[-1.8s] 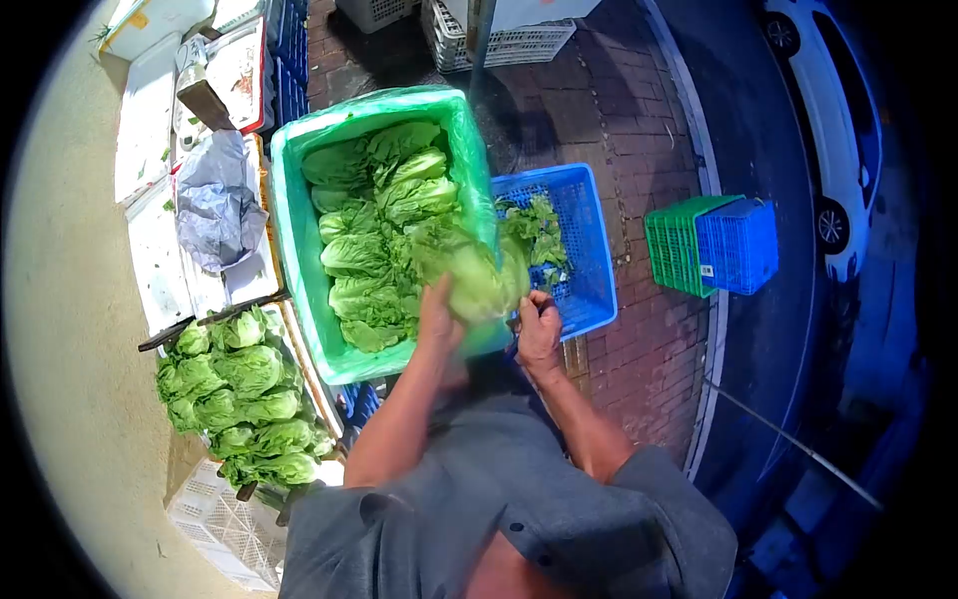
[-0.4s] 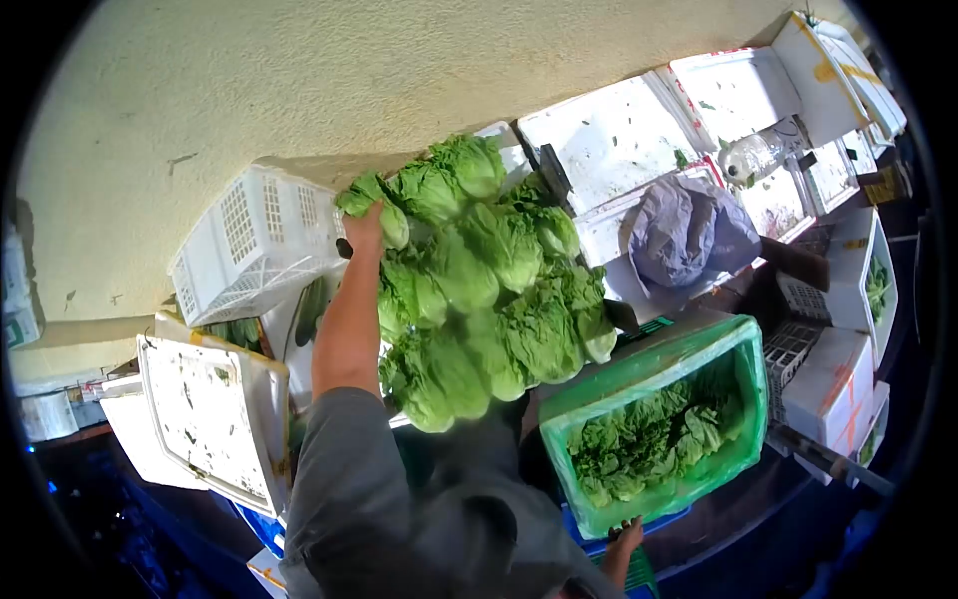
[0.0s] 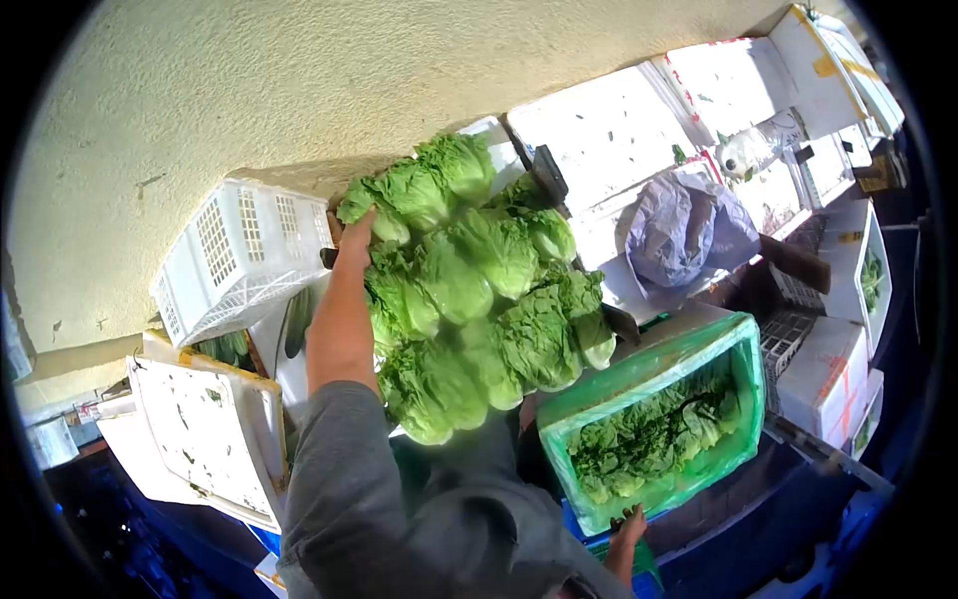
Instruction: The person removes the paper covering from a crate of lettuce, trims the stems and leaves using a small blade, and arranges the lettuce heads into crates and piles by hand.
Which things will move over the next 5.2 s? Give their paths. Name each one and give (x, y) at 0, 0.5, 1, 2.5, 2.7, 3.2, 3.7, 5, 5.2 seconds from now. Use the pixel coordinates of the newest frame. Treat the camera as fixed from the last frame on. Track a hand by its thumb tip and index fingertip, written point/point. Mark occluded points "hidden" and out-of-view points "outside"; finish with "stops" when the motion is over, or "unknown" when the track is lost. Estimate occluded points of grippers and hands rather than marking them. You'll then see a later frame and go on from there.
small blue-handled knife: hidden (609, 523) (653, 508) (674, 479) (667, 475) (672, 464) hidden (653, 548) (654, 549)
green lettuce head: hidden (616, 482) (633, 481) (651, 461) (650, 458) (656, 448) (652, 456) (659, 486) (660, 486)
left hand: (373, 207)/(343, 219) (378, 192)/(366, 185) (627, 492)/(621, 491) (621, 498)/(626, 498) (617, 497)/(620, 498) (636, 453)/(631, 460) (652, 443)/(652, 449) (655, 486)/(668, 496) (657, 486)/(667, 495)
right hand: (643, 504)/(634, 505) (643, 491)/(639, 488) (670, 489)/(669, 484) (662, 481)/(681, 469) (656, 483)/(678, 467) (671, 462)/(680, 453) (631, 495)/(646, 485) (653, 539)/(676, 532) (654, 539)/(676, 532)

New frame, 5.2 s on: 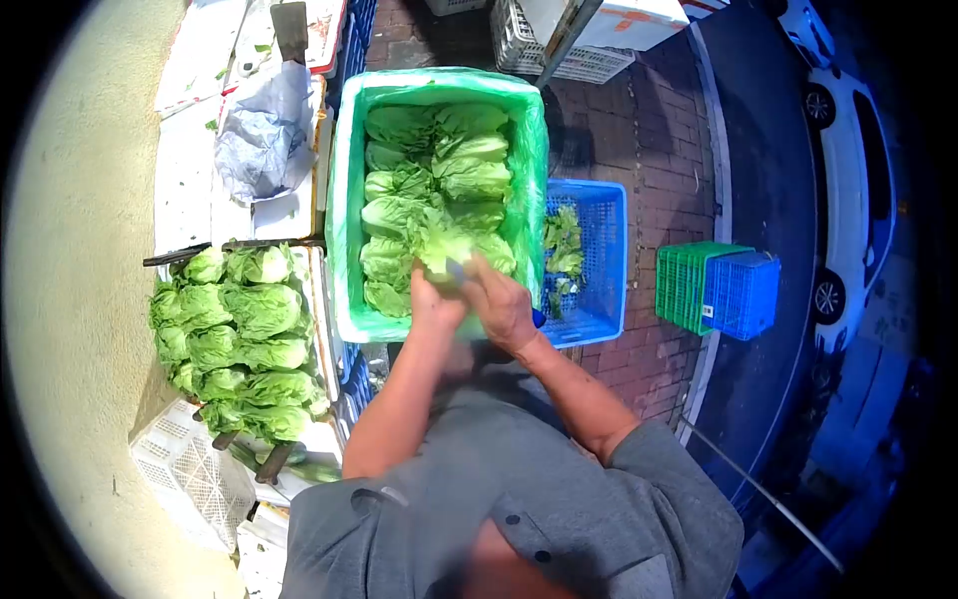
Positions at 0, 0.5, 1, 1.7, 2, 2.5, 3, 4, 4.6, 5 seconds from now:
small blue-handled knife: (486, 292) (497, 291) (565, 320) (555, 291) (532, 321) (536, 277) (518, 316) (420, 304) (424, 309) (504, 282)
green lettuce head: (442, 244) (445, 250) (477, 237) (515, 233) (487, 240) (496, 231) (487, 242) (161, 384) (178, 369) (177, 370)
left hand: (417, 254)/(448, 241) (422, 255)/(448, 243) (442, 237)/(477, 227) (538, 275)/(505, 228) (481, 247)/(483, 235) (494, 246)/(472, 221) (454, 260)/(457, 253) (159, 386)/(169, 386) (168, 374)/(185, 383) (150, 373)/(156, 381)
right hand: (467, 288)/(477, 254) (478, 285)/(480, 256) (607, 277)/(570, 284) (542, 288)/(541, 282) (559, 287)/(557, 285) (516, 273)/(529, 241) (537, 261)/(520, 262) (376, 276)/(382, 263) (381, 273)/(393, 265) (481, 262)/(493, 257)

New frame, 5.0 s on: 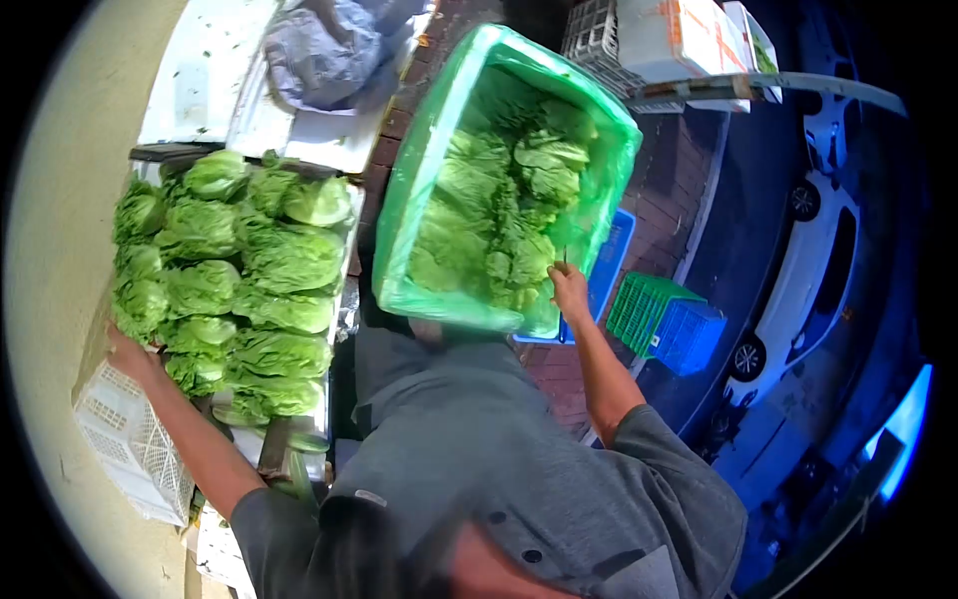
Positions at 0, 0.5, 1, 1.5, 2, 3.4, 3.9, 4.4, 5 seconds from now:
small blue-handled knife: (563, 292) (556, 289) (572, 303) hidden hidden (681, 363) (675, 358) (678, 357) (642, 343)
green lettuce head: (521, 262) (514, 250) (514, 254) (508, 253) (544, 245) (626, 281) (613, 283) stops
left hand: (111, 319)/(115, 326) (490, 287)/(481, 277) (508, 277)/(498, 287) (491, 256)/(514, 256) (550, 256)/(544, 250) (635, 273)/(637, 271) (620, 272)/(625, 273) (624, 277)/(624, 276) (619, 271)/(620, 265)
right hand: (550, 268)/(554, 263) (539, 241)/(546, 242) (542, 259)/(542, 263) (532, 269)/(533, 258) (559, 285)/(580, 257) (663, 350)/(688, 325) (661, 344)/(679, 323) (669, 342)/(675, 325) (669, 313)/(653, 314)

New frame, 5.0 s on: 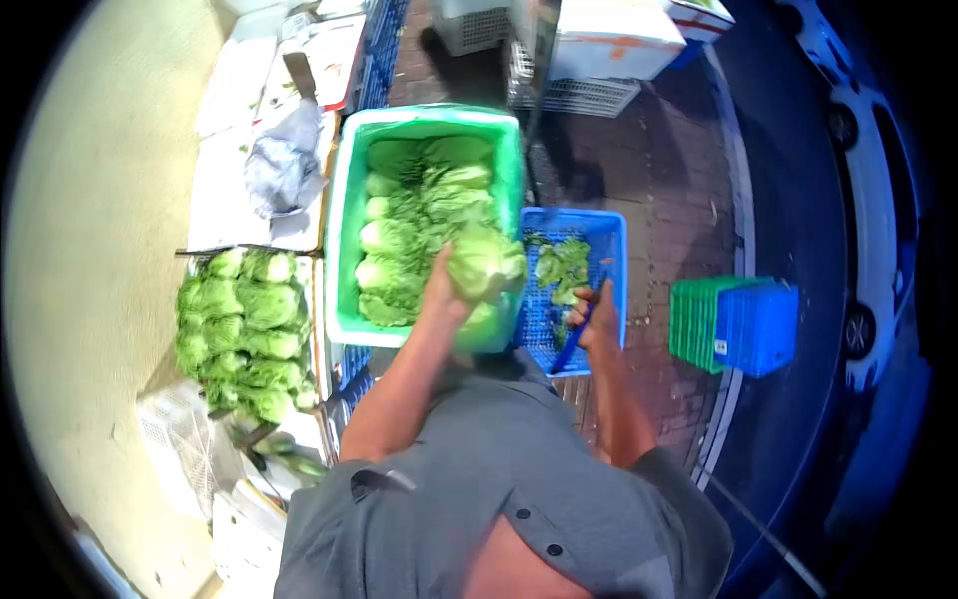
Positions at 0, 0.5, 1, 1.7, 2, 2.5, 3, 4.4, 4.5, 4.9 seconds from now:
small blue-handled knife: (578, 326) (475, 285) (407, 287) (429, 310) (436, 317) (429, 320) (422, 285) (496, 209) (492, 208) (489, 203)
green lettuce head: (484, 261) (456, 258) (393, 266) (251, 275) (247, 269) (253, 275) (261, 275) stops
left hand: (446, 243)/(471, 241) (422, 241)/(451, 238) (357, 261)/(380, 257) (234, 288)/(241, 287) (227, 275)/(237, 291) (242, 285)/(244, 297) (231, 286)/(247, 299) (465, 230)/(473, 234) (476, 220)/(486, 223) (482, 209)/(489, 207)
right hand: (605, 280)/(577, 287) (471, 288)/(471, 253) (415, 290)/(401, 267) (418, 273)/(420, 256) (409, 275)/(413, 261) (403, 278)/(406, 265) (415, 278)/(421, 265) (471, 167)/(485, 173) (469, 165)/(480, 172) (463, 163)/(473, 172)

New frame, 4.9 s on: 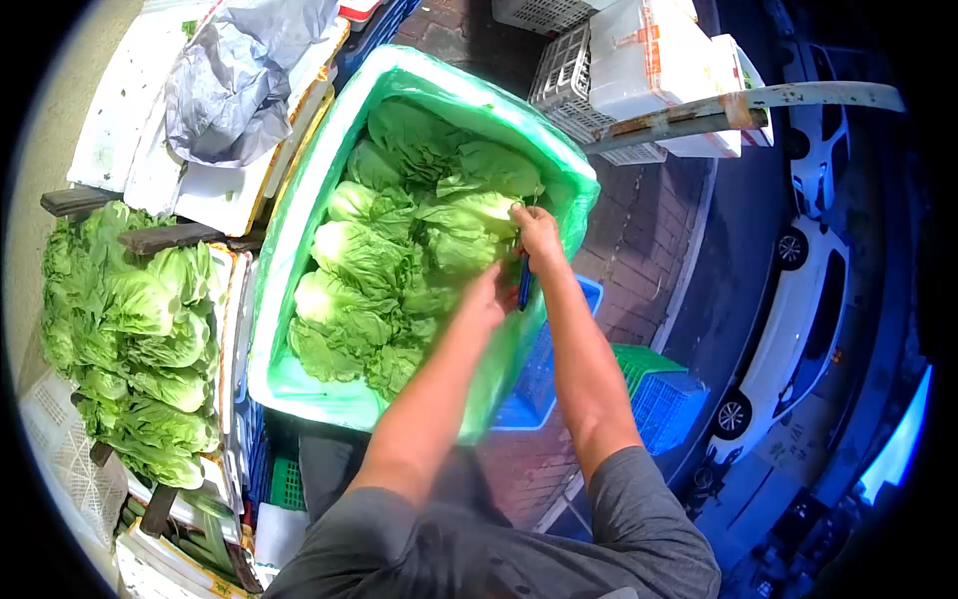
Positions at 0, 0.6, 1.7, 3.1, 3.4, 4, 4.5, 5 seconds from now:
small blue-handled knife: (524, 273) (494, 209) (481, 348) hidden hidden (531, 438) (497, 419) (475, 423)
green lettuce head: (470, 229) (449, 223) (362, 310) (460, 373) (470, 380) (259, 435) (126, 370) (144, 357)
left hand: (498, 261)/(506, 259) (439, 241)/(463, 246) (336, 329)/(382, 316) (450, 398)/(479, 381) (460, 402)/(488, 379) (279, 494)/(281, 447) (132, 381)/(137, 369) (168, 388)/(141, 370)
right hand: (515, 204)/(516, 216) (480, 221)/(495, 214) (476, 360)/(479, 343) (510, 456)/(518, 420) (520, 445)/(522, 413) (574, 397)/(550, 401) (527, 378)/(510, 392) (486, 354)/(487, 348)

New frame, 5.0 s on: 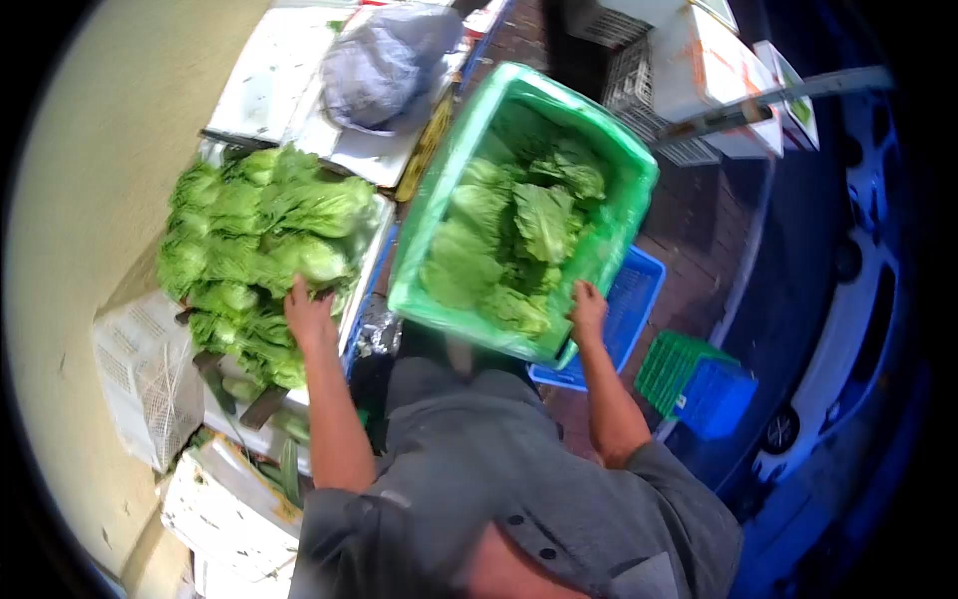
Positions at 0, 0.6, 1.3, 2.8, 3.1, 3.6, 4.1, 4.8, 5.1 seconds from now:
small blue-handled knife: (566, 341) (544, 286) (543, 277) (544, 291) (561, 313) (589, 350) (637, 342) (644, 338) (645, 338)
green lettuce head: (304, 261) (297, 264) (270, 288) (299, 255) stops
green lettuce head: (545, 222) (546, 219) (540, 216) (546, 219) (545, 232) (591, 268) (634, 306) stops
left hand: (324, 286)/(294, 273) (309, 273)/(283, 286) (265, 316)/(274, 298) (304, 274)/(290, 276) (375, 293)/(367, 285) (570, 274)/(567, 261) (593, 280)/(599, 278) (599, 290)/(610, 290) (602, 293)/(611, 293)
right hand: (579, 283)/(578, 283) (566, 247)/(552, 250) (567, 242)/(553, 249) (573, 246)/(562, 255) (580, 259)/(576, 266) (610, 302)/(597, 309) (630, 346)/(650, 322) (642, 348)/(652, 323) (644, 347)/(654, 323)

